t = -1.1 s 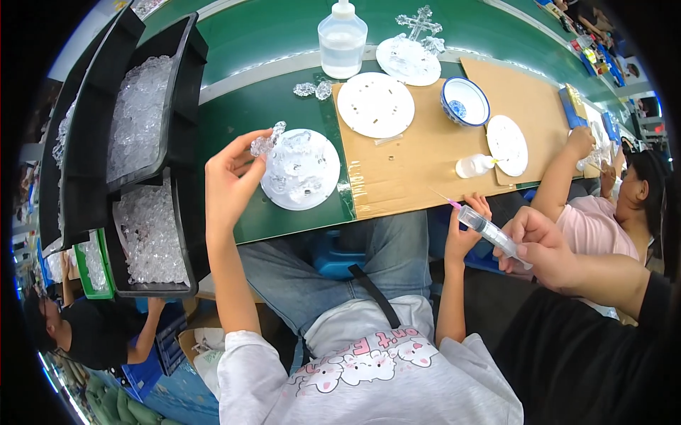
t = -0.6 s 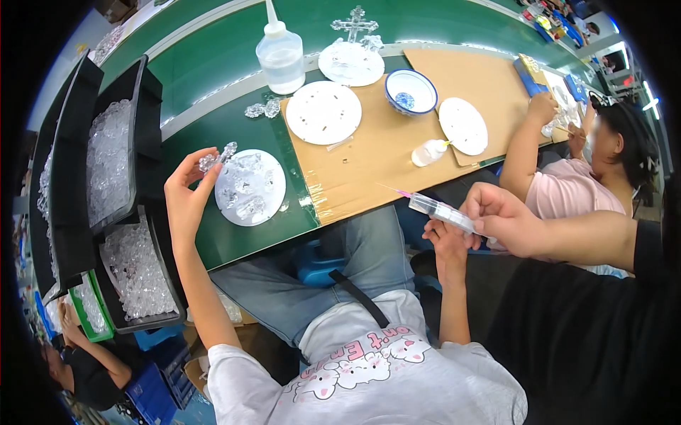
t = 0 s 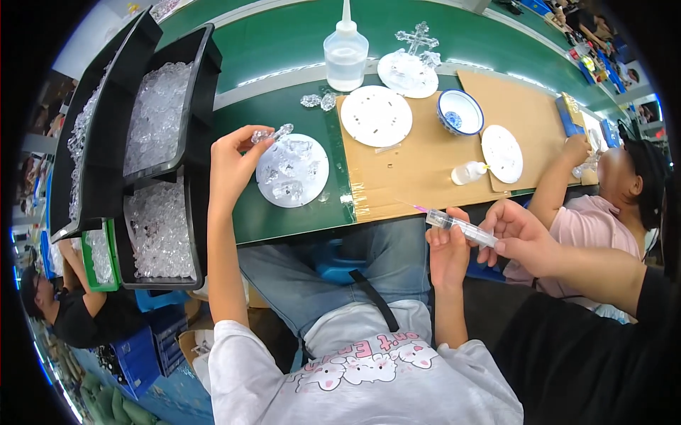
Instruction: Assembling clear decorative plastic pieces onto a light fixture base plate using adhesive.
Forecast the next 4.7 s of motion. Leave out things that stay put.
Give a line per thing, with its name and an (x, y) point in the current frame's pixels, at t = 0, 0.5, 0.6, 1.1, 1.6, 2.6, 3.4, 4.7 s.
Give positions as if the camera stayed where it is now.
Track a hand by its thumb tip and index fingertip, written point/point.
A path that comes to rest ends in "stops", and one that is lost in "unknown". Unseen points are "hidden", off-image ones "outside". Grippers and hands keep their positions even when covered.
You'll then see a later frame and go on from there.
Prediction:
clear syringe with pink needle: (460, 227) (436, 224) (438, 225) (434, 220) (404, 228) (379, 189) (373, 182) (373, 182)
left hand: (269, 141)/(269, 131) (282, 140)/(290, 120) (288, 147)/(296, 129) (291, 151)/(293, 139) (365, 236)/(372, 221) (360, 181)/(374, 170) (353, 178)/(368, 169) (352, 177)/(367, 169)
right hand: (455, 224)/(447, 206) (423, 224)/(418, 204) (425, 225)/(419, 204) (420, 221)/(415, 200) (388, 245)/(390, 202) (419, 213)/(388, 197) (413, 191)/(386, 190) (411, 187)/(389, 194)

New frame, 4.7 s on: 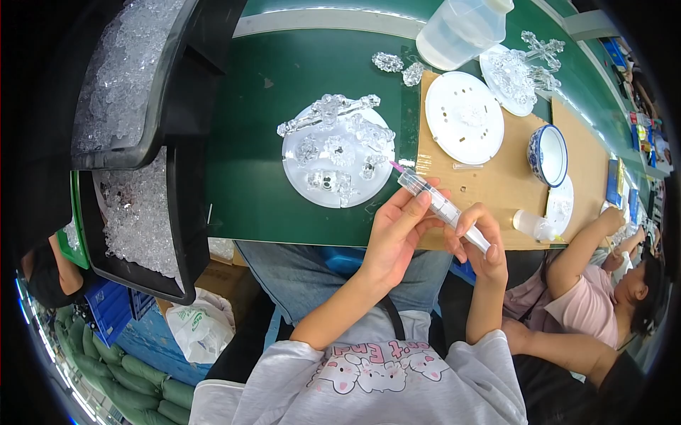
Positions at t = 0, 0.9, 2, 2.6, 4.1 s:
clear syringe with pink needle: (445, 210) (462, 218) (413, 226) (412, 226) (474, 262)
left hand: (421, 194)/(435, 182) (444, 212)/(454, 192) (390, 212)/(413, 196) (389, 211)/(411, 196) (319, 114)/(313, 90)
right hand: (498, 250)/(456, 229) (514, 272)/(475, 241) (419, 298)/(414, 255) (418, 297)/(415, 257) (485, 332)/(476, 290)

